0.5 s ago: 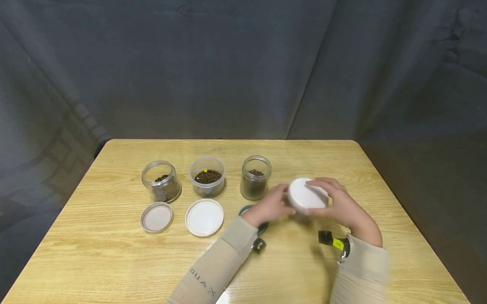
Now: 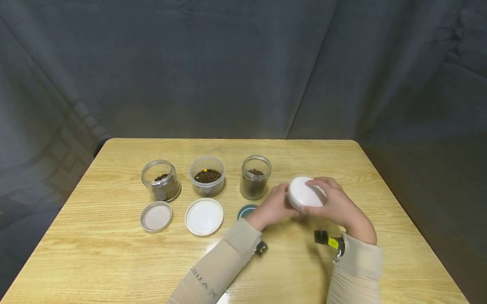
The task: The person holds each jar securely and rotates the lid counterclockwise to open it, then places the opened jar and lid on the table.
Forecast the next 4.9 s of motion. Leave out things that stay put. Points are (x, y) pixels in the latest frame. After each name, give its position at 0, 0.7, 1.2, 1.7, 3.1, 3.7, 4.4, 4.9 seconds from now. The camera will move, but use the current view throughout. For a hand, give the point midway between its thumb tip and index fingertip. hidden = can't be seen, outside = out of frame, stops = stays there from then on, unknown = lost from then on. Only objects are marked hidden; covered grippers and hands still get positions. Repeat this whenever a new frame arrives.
clear plastic tub of coffee beans: (301, 214) (307, 199) (305, 192) (304, 185) (306, 182) stops
white plastic lid: (307, 193) (321, 176) (344, 183) (341, 201) (314, 225) stops
left hand: (299, 201) (301, 199) (299, 192) (298, 186) (300, 183) stops
right hand: (308, 198) (328, 180) (366, 176) (358, 189) (324, 213) stops

